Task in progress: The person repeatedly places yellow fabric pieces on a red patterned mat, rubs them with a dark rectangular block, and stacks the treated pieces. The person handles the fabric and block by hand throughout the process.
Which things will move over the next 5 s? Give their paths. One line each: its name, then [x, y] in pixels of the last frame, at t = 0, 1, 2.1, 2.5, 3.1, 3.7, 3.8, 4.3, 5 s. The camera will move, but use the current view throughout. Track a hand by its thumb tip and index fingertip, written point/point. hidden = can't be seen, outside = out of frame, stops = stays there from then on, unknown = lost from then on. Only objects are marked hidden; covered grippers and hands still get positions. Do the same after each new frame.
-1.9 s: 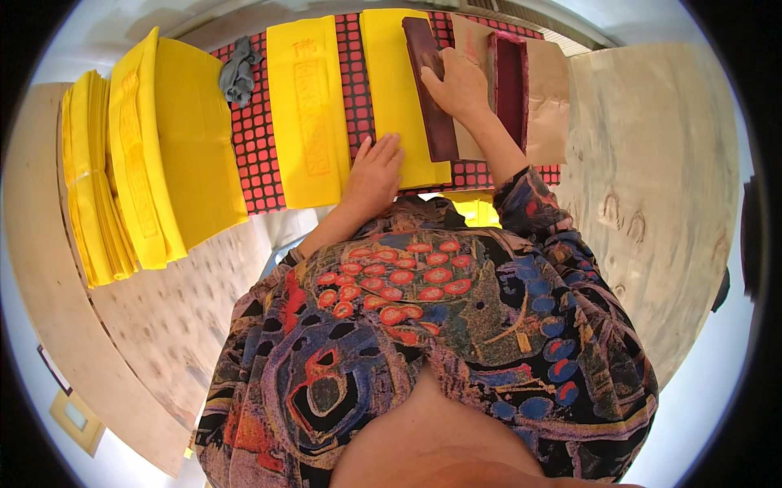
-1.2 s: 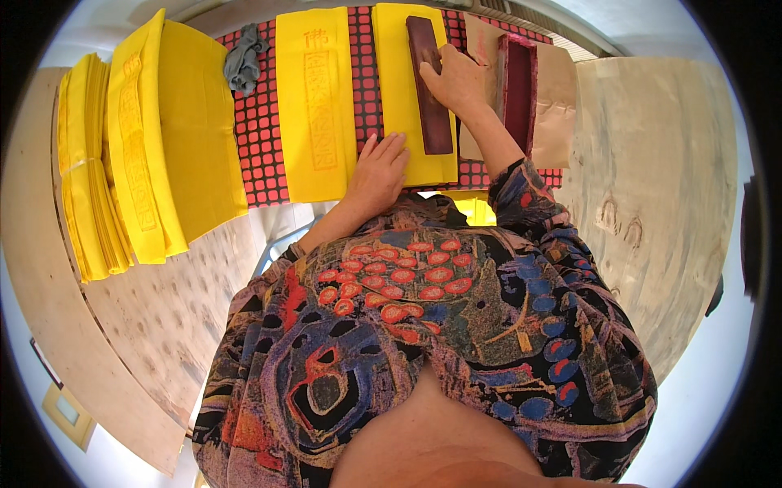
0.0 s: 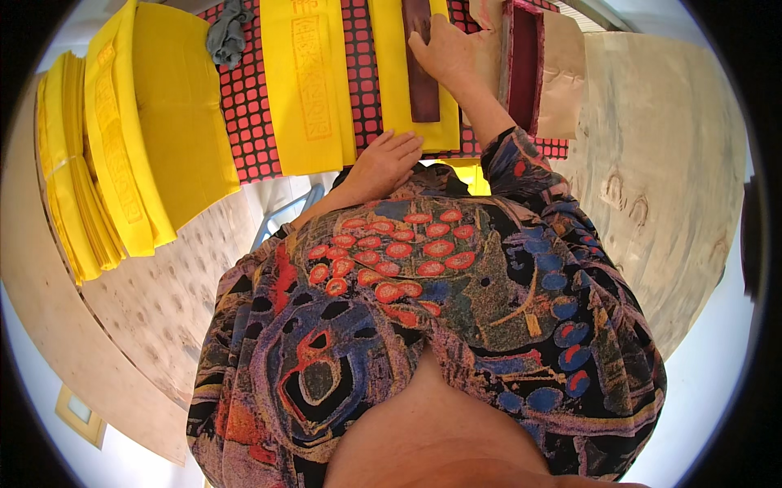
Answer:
dark red rectangular stamp block: [422, 51] [530, 62] stops
yellow fabric piece: [412, 61] [412, 61] [403, 64] [407, 60] [413, 51] [341, 51] [323, 59] [319, 68] [323, 70]
left hand: [405, 172]/[419, 150] [371, 121]/[365, 104] [363, 112]/[355, 98] [365, 113]/[355, 99] [382, 110]/[389, 106] [349, 135]/[350, 125] [333, 142]/[334, 132] [324, 136]/[330, 130] [305, 144]/[301, 141]
right hand: [413, 33]/[433, 29] [536, 26]/[548, 19] [427, 89]/[437, 85] [420, 90]/[427, 96] [432, 74]/[418, 81] outside/[373, 1] [368, 3]/[352, 8] [365, 6]/[353, 13] [375, 17]/[390, 16]

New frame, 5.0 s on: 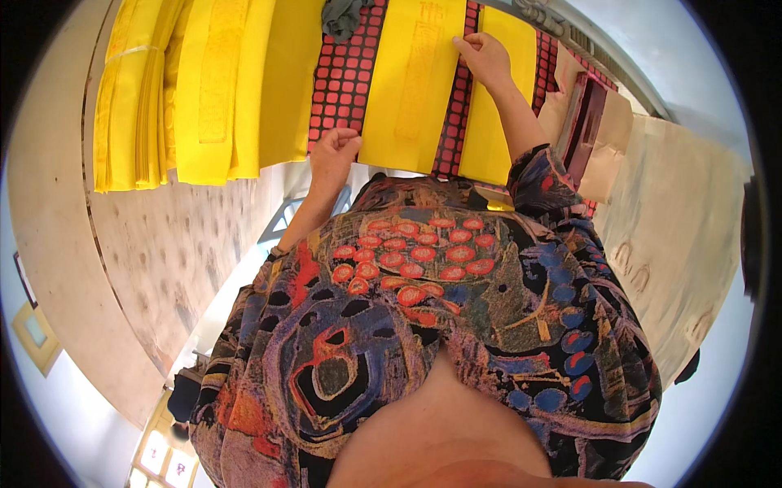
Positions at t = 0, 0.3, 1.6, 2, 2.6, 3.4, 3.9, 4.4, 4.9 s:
dark red rectangular stamp block: [588, 128] [588, 128] [588, 128] [582, 119] [574, 118] [551, 95] [500, 87] [493, 84] [487, 84]
yellow fabric piece: [413, 78] [394, 68] stops
left hand: [359, 139]/[356, 135] [345, 132]/[343, 126] [305, 135]/[302, 115] [350, 134]/[350, 113] [366, 132]/[368, 114] [424, 158]/[436, 136] [434, 168]/[448, 150] [438, 168]/[448, 153] [434, 180]/[448, 167]
right hand: [453, 40]/[465, 42] [505, 53]/[512, 49] [568, 114]/[580, 118] [553, 95]/[569, 102] [555, 100]/[570, 107] [537, 79]/[554, 80] [485, 66]/[503, 66] [482, 63]/[501, 65] [478, 60]/[497, 62]

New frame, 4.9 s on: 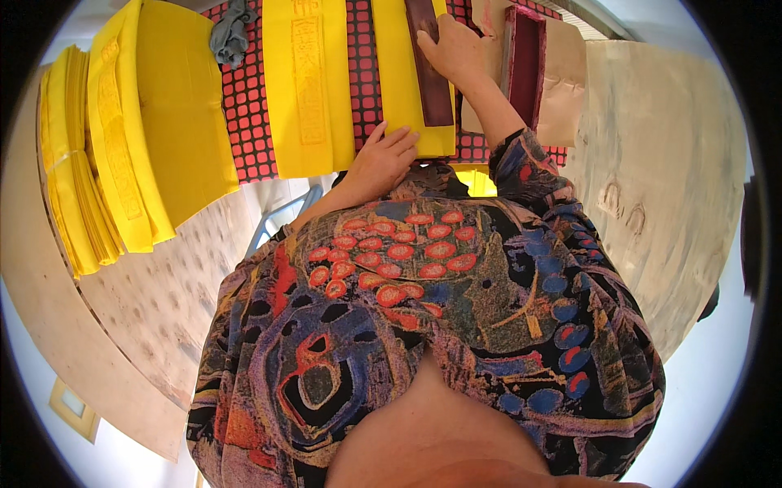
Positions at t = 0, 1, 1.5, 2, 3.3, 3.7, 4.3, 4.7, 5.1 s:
dark red rectangular stamp block: [431, 55] [417, 58] [442, 55] [527, 65] [534, 67] stops
yellow fabric piece: [412, 65] [412, 65] [412, 65] [412, 65] [401, 64] [398, 60] [358, 53] [325, 66] [334, 65]
left hand: [403, 165]/[414, 149] [403, 173]/[416, 157] [404, 165]/[409, 147] [377, 126]/[364, 103] [365, 115]/[363, 113] [378, 115]/[391, 112] [346, 139]/[353, 130] [324, 143]/[329, 132] [323, 146]/[329, 140]
right hand: [420, 32]/[441, 30] [411, 39]/[433, 35] [441, 25]/[457, 20] [517, 45]/[534, 45] [427, 89]/[423, 98] [432, 78]/[418, 84] outside [359, 1]/[346, 6] outside/[361, 4]

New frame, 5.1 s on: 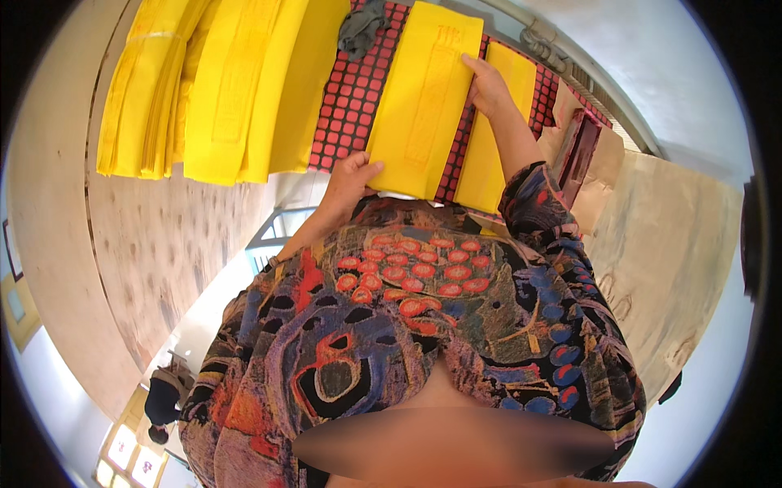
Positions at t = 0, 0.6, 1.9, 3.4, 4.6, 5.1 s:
dark red rectangular stamp block: [582, 160] [582, 160] [565, 158] [511, 129] stops
left hand: [380, 164]/[384, 161] [365, 172]/[364, 170] [441, 183]/[446, 171] [428, 194]/[440, 176] [434, 198]/[448, 181] [431, 212]/[450, 199]
right hand: [463, 54]/[450, 55] [458, 62]/[459, 70] [550, 144]/[564, 152] [488, 114]/[504, 114] [488, 105]/[504, 107] [489, 109]/[507, 109]

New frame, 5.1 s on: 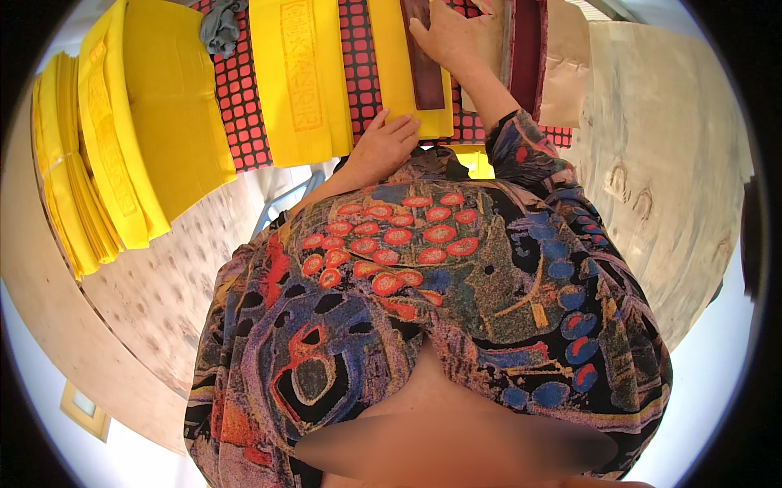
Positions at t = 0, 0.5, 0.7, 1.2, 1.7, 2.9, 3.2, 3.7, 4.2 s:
dark red rectangular stamp block: [424, 41] [429, 44] [433, 44] [534, 49] [522, 46] [536, 45] stops
yellow fabric piece: [408, 50] [408, 50] [408, 50] [408, 50] [408, 50] [402, 43] [402, 42] [373, 29] [311, 45]
left hand: [402, 152]/[416, 132] [404, 154]/[414, 140] [402, 152]/[411, 138] [380, 112]/[364, 86] [371, 102]/[354, 80] [367, 93]/[360, 81] [378, 96]/[388, 91] [363, 110]/[365, 97] [318, 114]/[321, 103]
right hand: [420, 23]/[441, 15] [417, 28]/[437, 22] [418, 21]/[436, 16] [533, 24]/[548, 27] [510, 26]/[528, 29] [425, 56]/[412, 60] [430, 45]/[409, 51] outside outside

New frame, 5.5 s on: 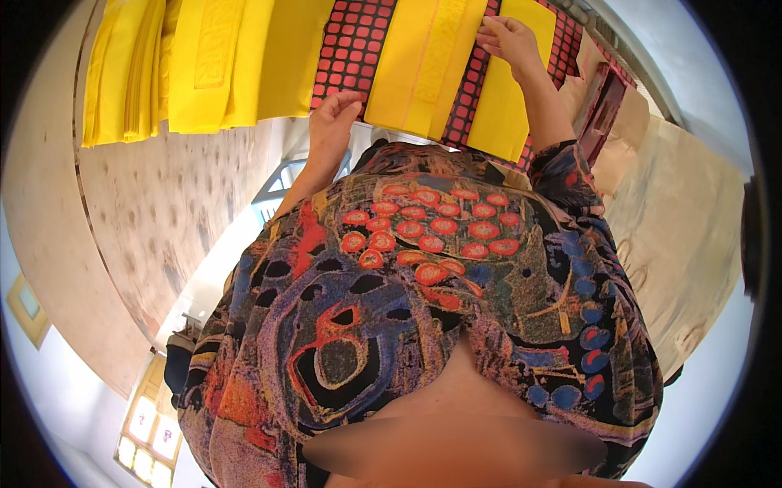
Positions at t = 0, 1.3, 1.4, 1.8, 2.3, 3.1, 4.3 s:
dark red rectangular stamp block: [605, 112] [590, 110] [588, 110] [587, 111] [583, 114] [520, 74] [511, 76]
left hand: [356, 103]/[358, 97] [439, 135]/[460, 111] [436, 134]/[456, 111] [433, 138]/[454, 111] [427, 146]/[448, 116] [439, 150]/[459, 122] [448, 164]/[462, 156]
right hand: [487, 17]/[482, 20] [581, 92]/[595, 102] [580, 93]/[594, 102] [576, 94]/[590, 105] [579, 96]/[591, 106] [505, 60]/[524, 63] [504, 59]/[522, 62]

